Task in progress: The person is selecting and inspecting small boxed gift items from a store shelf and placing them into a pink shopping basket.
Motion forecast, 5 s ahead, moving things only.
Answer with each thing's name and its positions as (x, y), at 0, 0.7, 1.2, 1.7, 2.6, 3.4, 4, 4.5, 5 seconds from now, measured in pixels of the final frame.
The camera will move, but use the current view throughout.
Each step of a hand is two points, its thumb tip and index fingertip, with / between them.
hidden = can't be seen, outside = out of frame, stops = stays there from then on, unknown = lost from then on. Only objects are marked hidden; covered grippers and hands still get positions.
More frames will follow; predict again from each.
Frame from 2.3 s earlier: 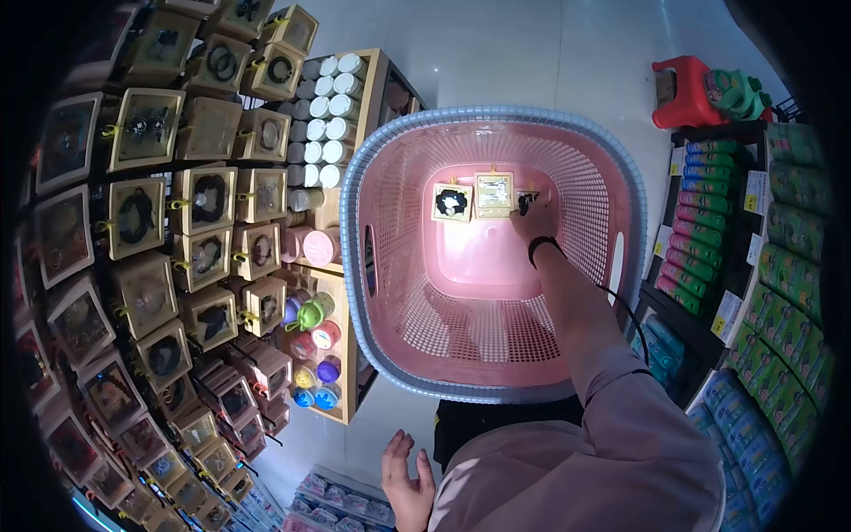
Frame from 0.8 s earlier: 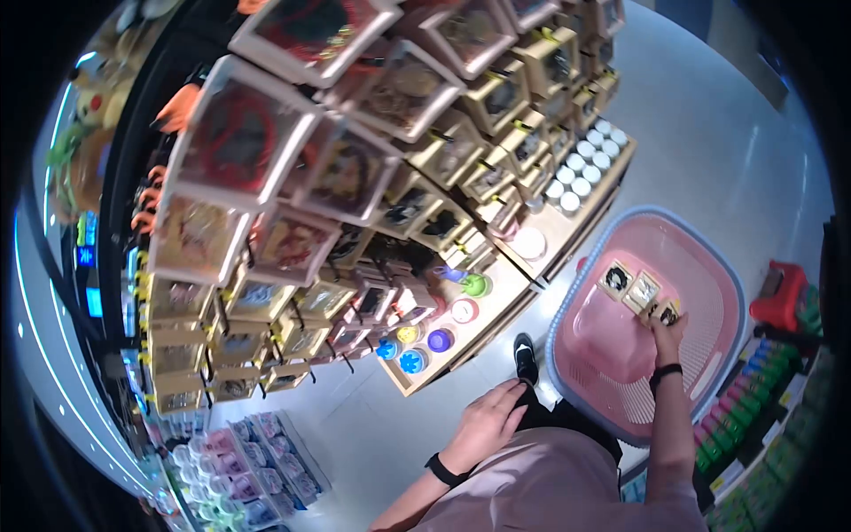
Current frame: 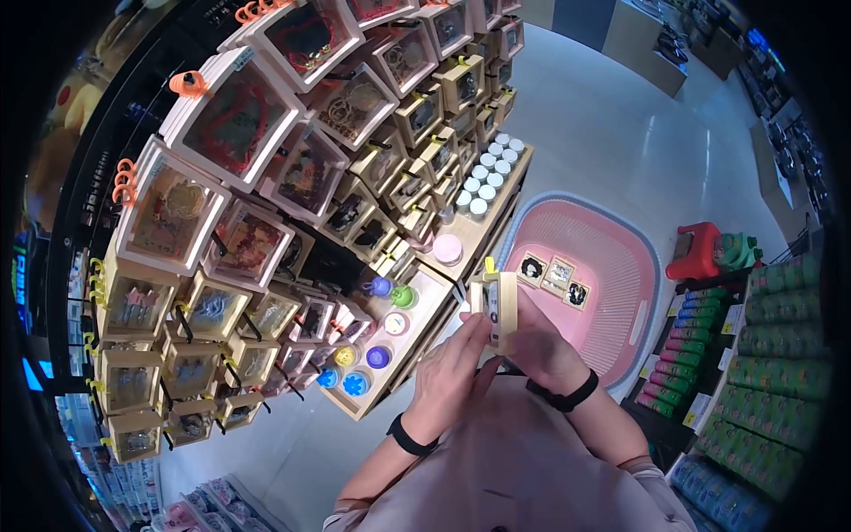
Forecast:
wooden box with black scrunchie: (495, 311) (505, 308) (478, 333) (492, 356) (501, 357) (470, 346) (467, 351) (474, 357) (457, 357)
left hand: (492, 363)/(486, 321) (500, 376)/(493, 337) (466, 366)/(451, 329) (444, 357)/(456, 333) (440, 357)/(457, 335) (413, 339)/(439, 312) (418, 336)/(454, 316) (431, 347)/(463, 330) (413, 353)/(418, 336)
right hand: (504, 339)/(487, 279) (523, 328)/(506, 279) (509, 335)/(513, 293) (532, 334)/(505, 328) (531, 335)/(506, 344) (511, 337)/(493, 347) (475, 366)/(464, 371) (474, 371)/(465, 377) (485, 372)/(482, 374)

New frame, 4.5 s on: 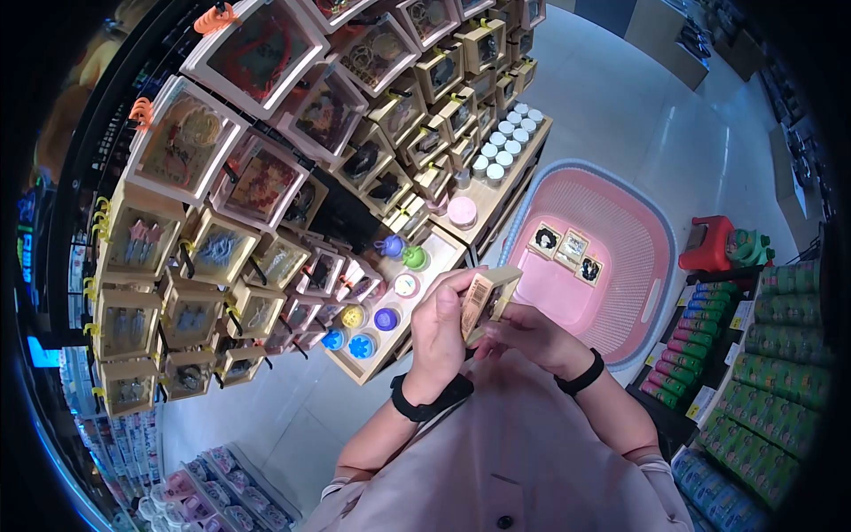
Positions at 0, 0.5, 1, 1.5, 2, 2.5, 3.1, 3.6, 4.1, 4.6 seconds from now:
wooden box with black scrunchie: (489, 303) (471, 306) (444, 333) (355, 272) (331, 247) (323, 245) (316, 217) (314, 213) (308, 208) (308, 208)
left hand: (444, 289)/(479, 277) (425, 302)/(430, 286) (429, 351)/(426, 331) (366, 298)/(361, 287) (343, 274)/(335, 269) (339, 271)/(332, 266) (332, 238)/(327, 249) (327, 235)/(325, 245) (337, 253)/(331, 245) (419, 325)/(403, 318)
right hand: (487, 324)/(477, 332) (498, 326)/(495, 329) (483, 340)/(483, 328) (472, 342)/(468, 323) (483, 338)/(478, 322) (481, 337)/(476, 322) (485, 331)/(482, 318) (486, 332)/(483, 318) (567, 277)/(569, 274) (596, 279)/(606, 271)

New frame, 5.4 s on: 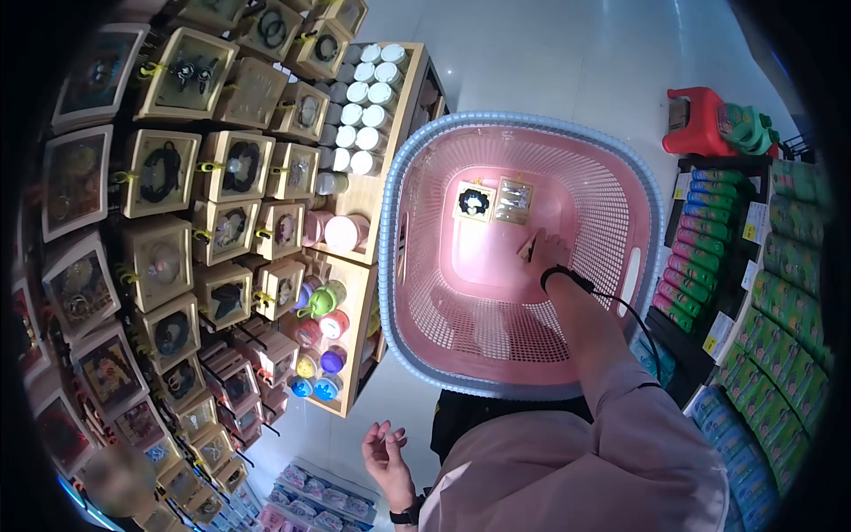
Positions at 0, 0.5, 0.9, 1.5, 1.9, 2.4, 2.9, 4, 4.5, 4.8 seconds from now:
wooden box with black scrunchie: (535, 246) (500, 287) (412, 438) (359, 486) (407, 512) outside (480, 529) (376, 491) (296, 442) (231, 439)
left hand: (389, 434)/(378, 425) (362, 418)/(351, 398) (374, 486)/(322, 476) (392, 511)/(311, 489) (434, 520)/(370, 520) outside (470, 522)/(487, 530) (385, 503)/(390, 468) (294, 451)/(294, 434) (239, 450)/(229, 430)
right hand: (528, 264)/(544, 230) (494, 297)/(506, 264) (437, 466)/(393, 422) (363, 517)/(364, 458) outside/(398, 485) outside/(447, 512) (515, 531)/(468, 497) (414, 512)/(382, 508) (425, 502)/(403, 493) (423, 497)/(401, 486)

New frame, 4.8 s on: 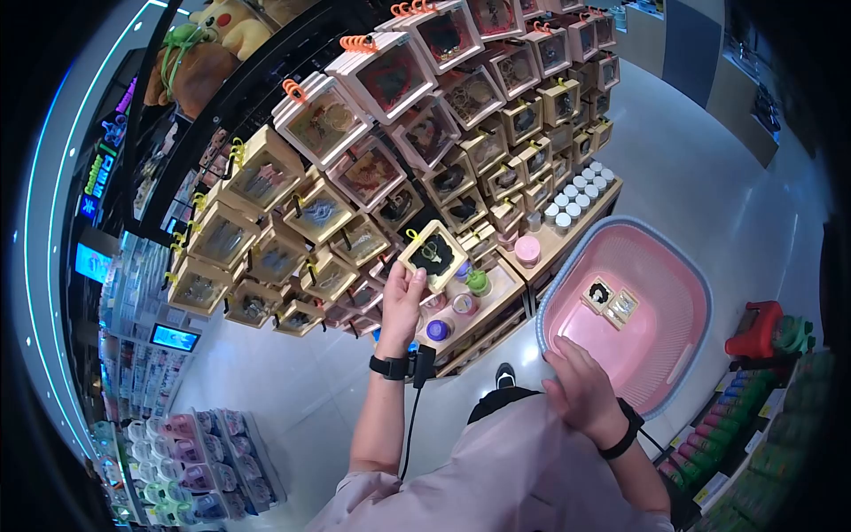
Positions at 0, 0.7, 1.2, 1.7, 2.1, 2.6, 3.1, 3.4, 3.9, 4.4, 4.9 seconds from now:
wooden box with black scrunchie: (433, 255) (414, 233) (405, 222) (403, 215) stops
wooden box with silver hair clips: (621, 307) (621, 307) (621, 307) (621, 307) (621, 307) (621, 307) (624, 302) (624, 301) (625, 304) (632, 306) (598, 308)
left hand: (422, 270)/(423, 256) (403, 245)/(397, 255) (394, 231)/(397, 228) (396, 231)/(394, 227) (417, 280)/(399, 268) (448, 381)/(438, 369) (412, 441)/(399, 435) (417, 416)/(405, 409) (417, 421)/(407, 414) (439, 404)/(430, 398) (501, 362)/(494, 342)
right hand: (551, 383)/(553, 355) (552, 385)/(557, 354) (549, 384)/(554, 354) (551, 382)/(559, 354) (553, 382)/(559, 352) (635, 326)/(642, 320) (614, 302)/(633, 310) (611, 300)/(639, 305) (609, 306)/(640, 301) (618, 306)/(644, 312) (617, 322)/(591, 304)

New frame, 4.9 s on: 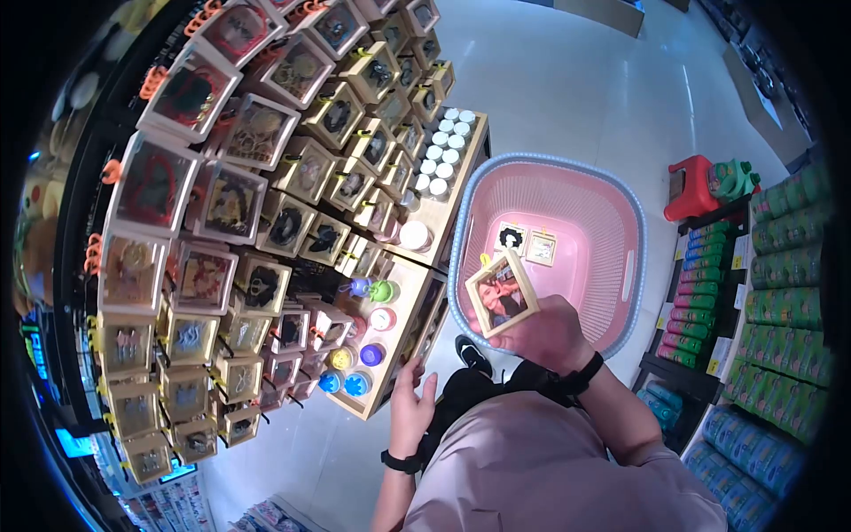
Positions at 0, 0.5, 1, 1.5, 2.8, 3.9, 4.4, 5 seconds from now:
wooden box with silver hair clips: (501, 294) (504, 370) (571, 348) (571, 362) (532, 359) (483, 379) (458, 373) (444, 384)
left hand: (433, 377)/(417, 360) (521, 420)/(491, 358) (535, 459)/(534, 438) (549, 430)/(498, 377) (529, 404)/(471, 354) (480, 418)/(469, 371) (445, 409)/(432, 369) (420, 422)/(399, 372)
right hand: (526, 310)/(491, 292) (518, 420)/(513, 329) (638, 365)/(548, 323) (633, 369)/(538, 340) (577, 338)/(511, 337) (527, 385)/(513, 350) (501, 379)/(489, 348) (483, 383)/(470, 337)

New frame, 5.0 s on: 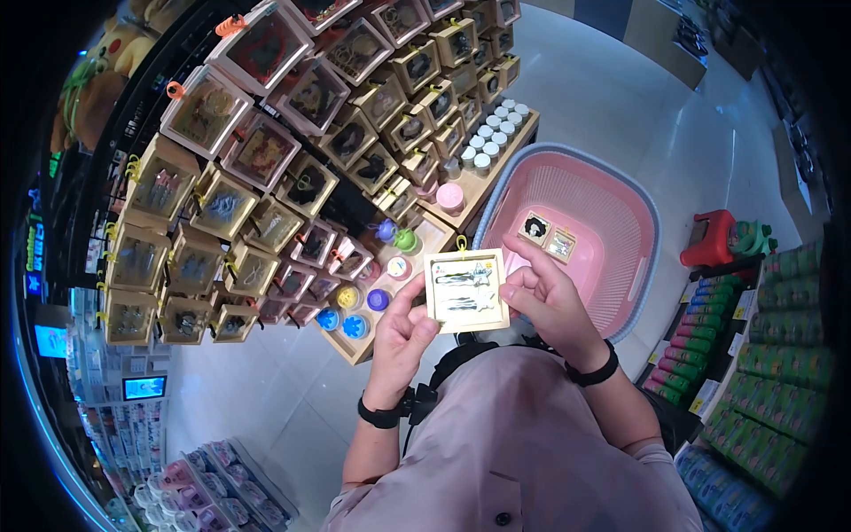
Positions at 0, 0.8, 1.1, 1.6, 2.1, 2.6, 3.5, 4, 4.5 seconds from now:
wooden box with silver hair clips: (467, 290) (454, 290) (397, 264) (359, 246) (353, 228) (348, 217) (337, 205) stops
left hand: (437, 319)/(425, 274) (435, 315)/(433, 291) (389, 291)/(385, 277) (357, 269)/(352, 260) (349, 248)/(345, 244) (347, 236)/(342, 233) (347, 229)/(349, 230) (393, 303)/(390, 296) (415, 389)/(408, 386)
right hand: (506, 291)/(500, 252) (501, 299)/(499, 262) (509, 299)/(506, 271) (503, 314)/(499, 292) (496, 317)/(492, 298) (492, 315)/(487, 296) (541, 259)/(543, 250) (582, 262)/(592, 259) (546, 237)/(578, 235)

